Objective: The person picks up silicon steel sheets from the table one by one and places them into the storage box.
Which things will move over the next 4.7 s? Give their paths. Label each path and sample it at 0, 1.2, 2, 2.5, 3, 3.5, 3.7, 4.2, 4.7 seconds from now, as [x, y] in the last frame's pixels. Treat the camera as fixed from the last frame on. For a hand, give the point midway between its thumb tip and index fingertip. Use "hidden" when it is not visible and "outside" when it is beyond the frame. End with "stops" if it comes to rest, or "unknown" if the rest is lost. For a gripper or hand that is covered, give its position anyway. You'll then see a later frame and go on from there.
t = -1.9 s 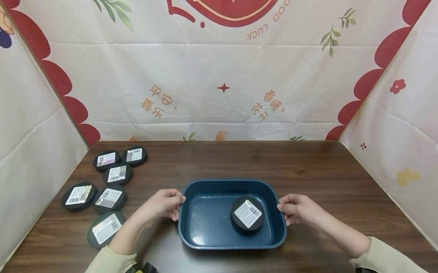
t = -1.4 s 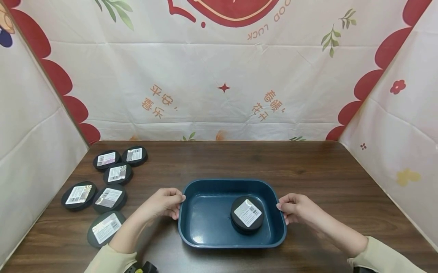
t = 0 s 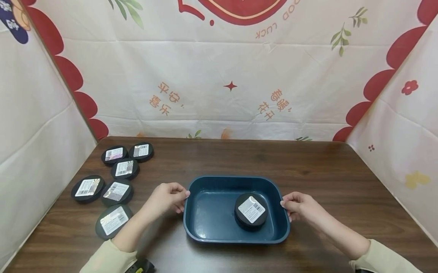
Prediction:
left hand: [196, 194] [190, 187] [167, 196] [151, 203] [138, 208] [128, 216] [127, 219] [123, 219] [120, 220]

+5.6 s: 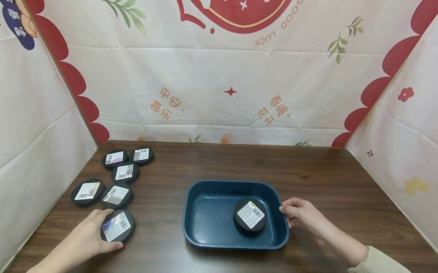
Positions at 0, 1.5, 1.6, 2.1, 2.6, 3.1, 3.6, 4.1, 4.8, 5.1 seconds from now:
black round sheet with white label: [117, 227] [141, 212] [143, 210] [161, 202] [174, 204] [195, 206] [209, 206] [212, 209] [214, 214] [214, 215]
left hand: [125, 227] [152, 211] [153, 210] [171, 202] [184, 206] [204, 207] [217, 207] [221, 209] [222, 214] [221, 217]

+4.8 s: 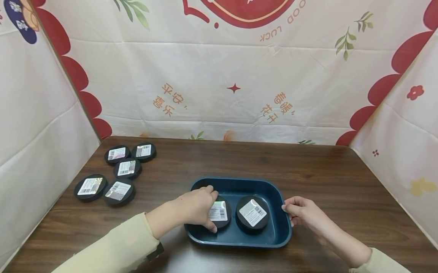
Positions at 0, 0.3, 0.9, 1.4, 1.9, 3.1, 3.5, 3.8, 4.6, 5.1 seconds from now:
left hand: [224, 212] [223, 215] [223, 216] [225, 213] [234, 208] [212, 194] unknown

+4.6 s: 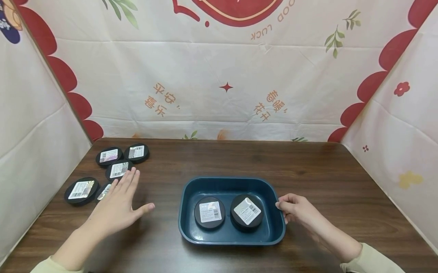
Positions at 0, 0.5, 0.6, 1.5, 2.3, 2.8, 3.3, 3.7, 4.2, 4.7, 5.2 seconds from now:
black round sheet with white label: [110, 194] [110, 194] [110, 194] [110, 194] [114, 194] [114, 196] [114, 196] [116, 195] [125, 190] [141, 187] [154, 190]
left hand: [153, 187] [132, 187] [129, 188] [121, 192] [120, 195] [120, 197] [120, 197] [124, 195] [134, 188] [151, 185] [165, 189]

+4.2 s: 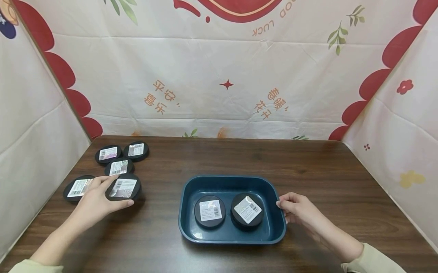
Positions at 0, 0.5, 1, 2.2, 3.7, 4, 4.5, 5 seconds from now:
black round sheet with white label: [124, 189] [141, 186] [154, 189] [200, 195] [212, 207] stops
left hand: [133, 187] [151, 184] [165, 188] [209, 194] [220, 207] stops

